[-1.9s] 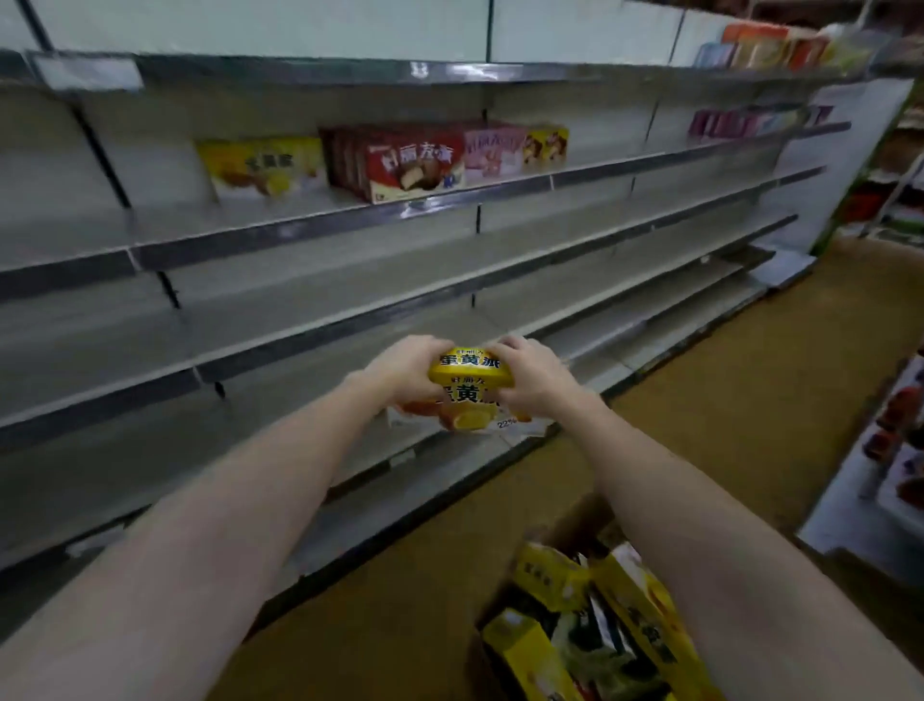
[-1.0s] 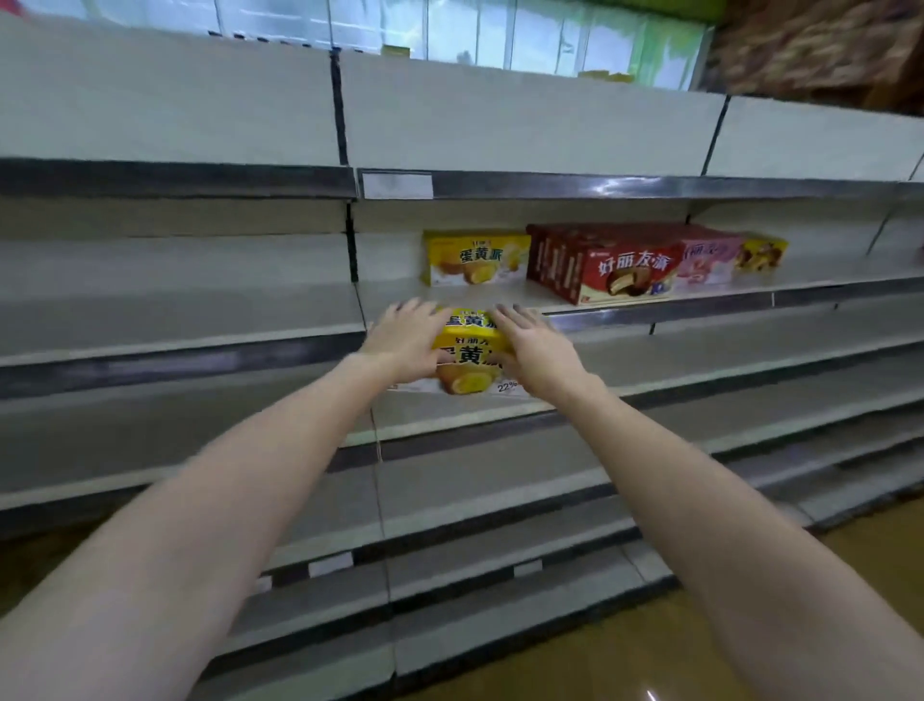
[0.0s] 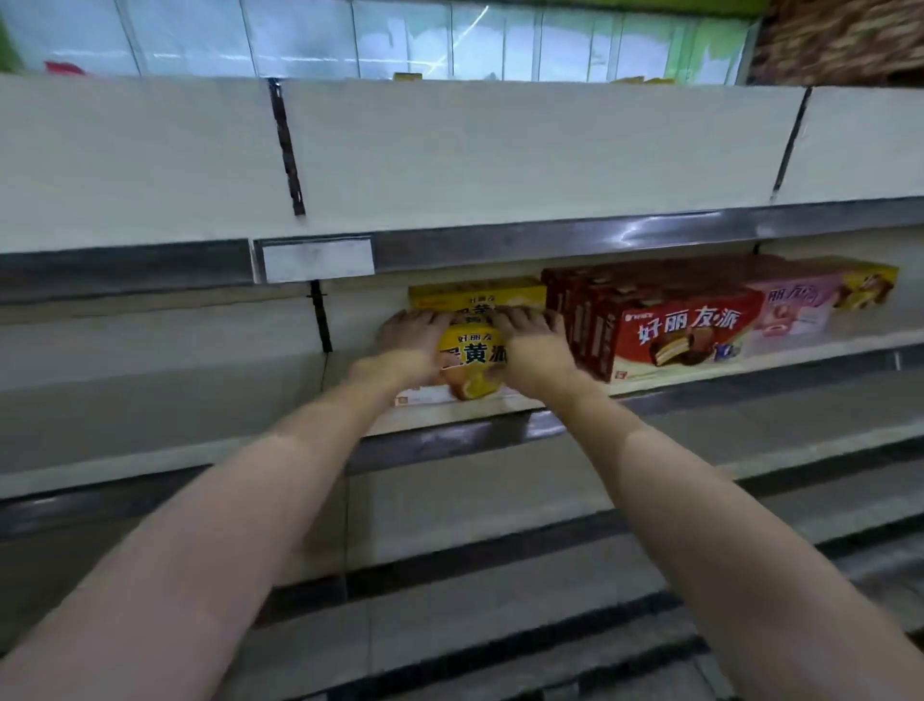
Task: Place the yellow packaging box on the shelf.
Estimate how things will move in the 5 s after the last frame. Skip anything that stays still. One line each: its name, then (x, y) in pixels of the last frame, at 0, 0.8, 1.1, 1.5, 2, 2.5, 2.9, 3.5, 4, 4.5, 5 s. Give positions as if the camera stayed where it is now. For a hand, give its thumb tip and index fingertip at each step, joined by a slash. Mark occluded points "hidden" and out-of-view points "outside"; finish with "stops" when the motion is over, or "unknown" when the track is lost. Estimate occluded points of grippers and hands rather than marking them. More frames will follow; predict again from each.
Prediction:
yellow custard pie box: (469, 358) (487, 332) (487, 329) (488, 328) (493, 331) (502, 364) stops
left hand: (460, 358)/(453, 311) (481, 370)/(463, 304) (479, 364)/(463, 298) (480, 365)/(463, 297) (472, 350)/(474, 307) (637, 481)/(641, 486) outside outside outside outside outside
right hand: (484, 371)/(492, 311) (497, 346)/(501, 295) (497, 343)/(501, 293) (495, 345)/(503, 296) (525, 344)/(523, 311) (721, 526)/(724, 510) outside unknown

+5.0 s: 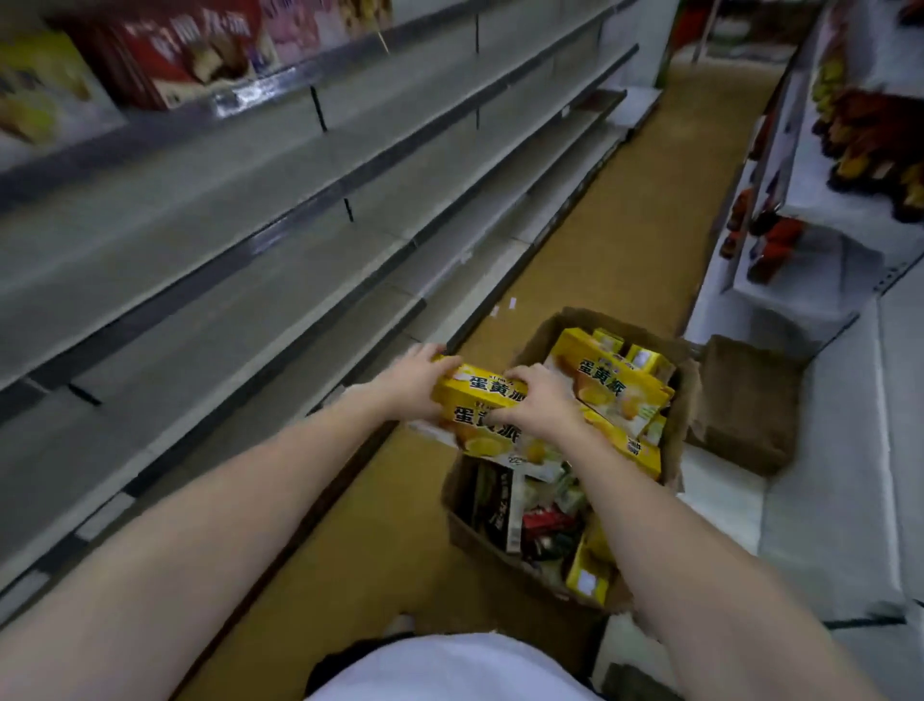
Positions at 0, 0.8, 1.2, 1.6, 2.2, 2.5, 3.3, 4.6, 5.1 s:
yellow custard pie box: (485, 416) (356, 332) (225, 263) (31, 225) outside outside (7, 103) outside outside
left hand: (444, 411)/(459, 356) (328, 329)/(325, 269) (187, 266)/(174, 198) outside outside outside (7, 131)/outside outside (138, 171)/(141, 170)
right hand: (481, 418)/(503, 376) (343, 314)/(350, 277) (221, 244)/(207, 197) (18, 182)/outside outside outside (46, 126)/(16, 63) (79, 87)/(31, 45) (202, 172)/(191, 151)

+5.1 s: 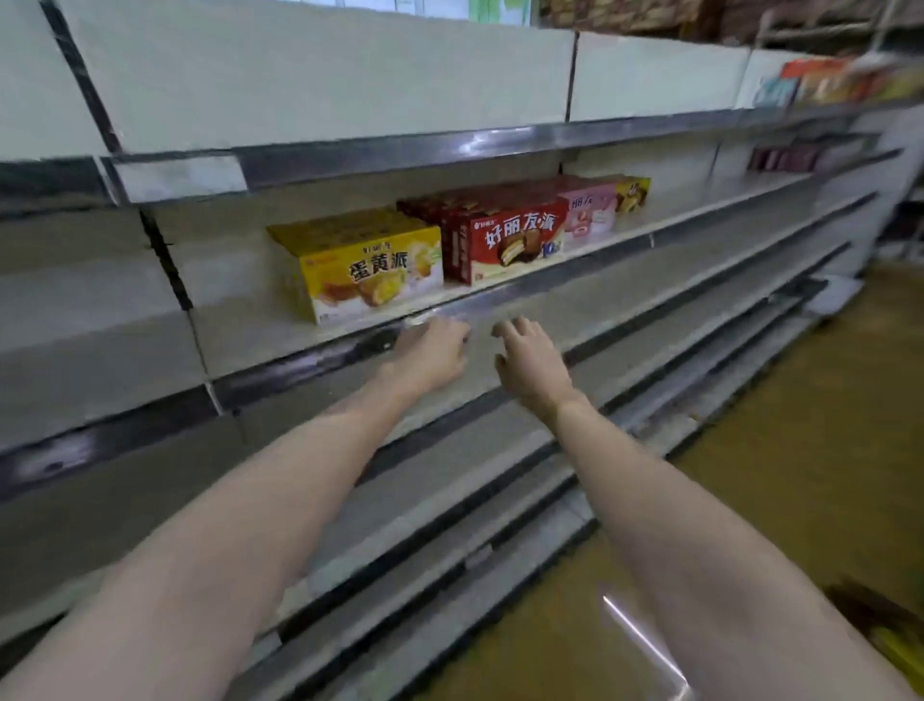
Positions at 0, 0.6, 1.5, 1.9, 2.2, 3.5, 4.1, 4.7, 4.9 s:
yellow custard pie box: hidden outside outside outside outside outside (738, 613) (456, 547) (389, 539)
left hand: (457, 353)/(460, 352) (657, 676)/(665, 672) outside outside outside outside (744, 611)/(740, 580) (425, 549)/(421, 466) (357, 547)/(349, 455)
right hand: (505, 358)/(500, 336) outside outside outside outside outside (794, 683)/(808, 592) (484, 599)/(504, 509) (412, 583)/(428, 499)

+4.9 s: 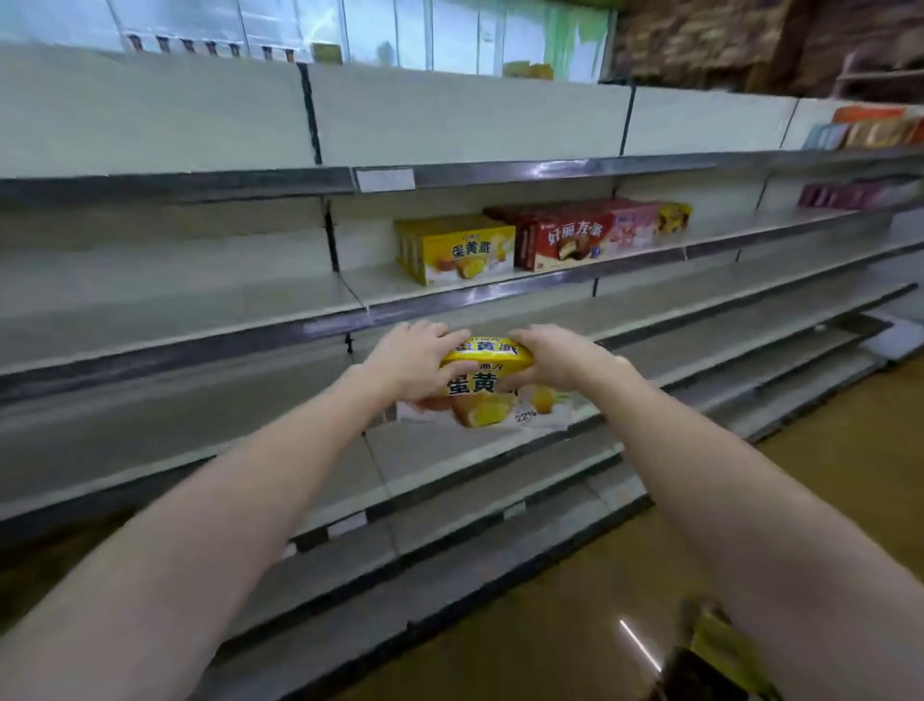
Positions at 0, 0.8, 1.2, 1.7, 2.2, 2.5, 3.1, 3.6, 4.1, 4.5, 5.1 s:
yellow custard pie box: (482, 383) (467, 319) (477, 267) (484, 257) stops
left hand: (475, 363)/(467, 330) (460, 294)/(464, 275) (476, 247)/(474, 231) (485, 244)/(478, 226) (486, 253)/(475, 227) (486, 252)/(474, 226) (486, 255)/(496, 240) (529, 305)/(538, 302) (640, 485)/(648, 485) (730, 625)/(739, 619) (806, 683)/(844, 667)
right hand: (499, 389)/(508, 358) (479, 314)/(483, 270) (492, 260)/(493, 224) (496, 251)/(493, 224) (490, 263)/(492, 229) (488, 262)/(490, 227) (528, 275)/(524, 238) (570, 328)/(575, 309) (696, 544)/(711, 526) (778, 695)/(796, 680) outside

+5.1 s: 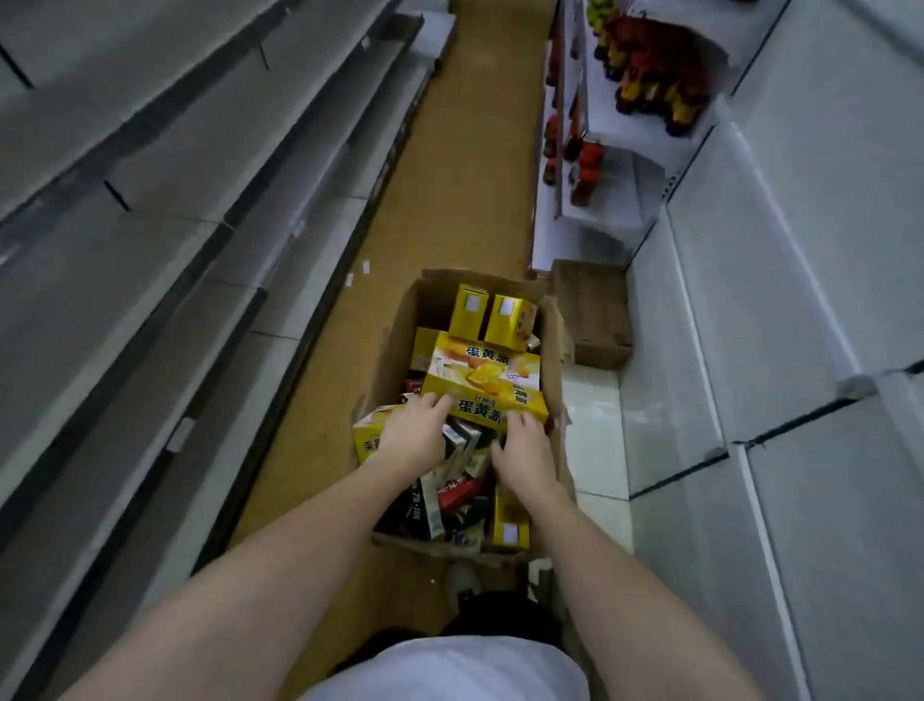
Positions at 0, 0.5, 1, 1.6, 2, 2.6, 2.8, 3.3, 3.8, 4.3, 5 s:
yellow custard pie box: (484, 405) (490, 394) (487, 396) (412, 354) (91, 412) hidden hidden hidden hidden outside hidden
left hand: (432, 434)/(450, 396) (464, 417)/(471, 366) (469, 416)/(475, 368) (417, 372)/(403, 326) (105, 451)/(29, 389) unknown
right hand: (494, 438)/(504, 413) (496, 431)/(503, 388) (490, 426)/(501, 386) (424, 383)/(436, 328) (141, 445)/(122, 362) unknown

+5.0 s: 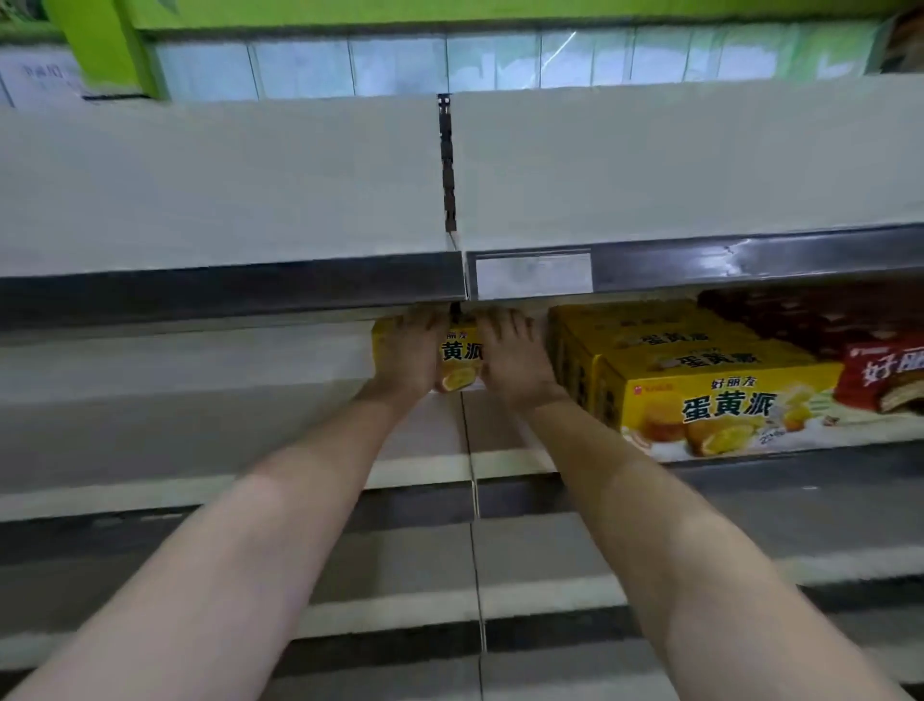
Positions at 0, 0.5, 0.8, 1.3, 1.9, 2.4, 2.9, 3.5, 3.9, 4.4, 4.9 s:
yellow custard pie box: (729, 409) (729, 409) (729, 409) (728, 411) (479, 427) (438, 427) (446, 394) (449, 372) (450, 373) (424, 389) hidden
left hand: (442, 371)/(446, 329) (509, 370)/(519, 358) (588, 395)/(592, 397) (630, 385)/(632, 352) (386, 416)/(396, 383) (419, 448)/(409, 369) (432, 422)/(417, 352) (439, 403)/(420, 336) (445, 377)/(449, 334) (667, 536)/(679, 538) unknown
right hand: (493, 367)/(482, 315) (570, 387)/(571, 343) (654, 432)/(674, 374) (694, 399)/(707, 383) (471, 418)/(465, 392) (495, 416)/(491, 357) (493, 399)/(492, 346) (498, 380)/(491, 339) (518, 374)/(505, 329) (773, 608)/(766, 570) unknown

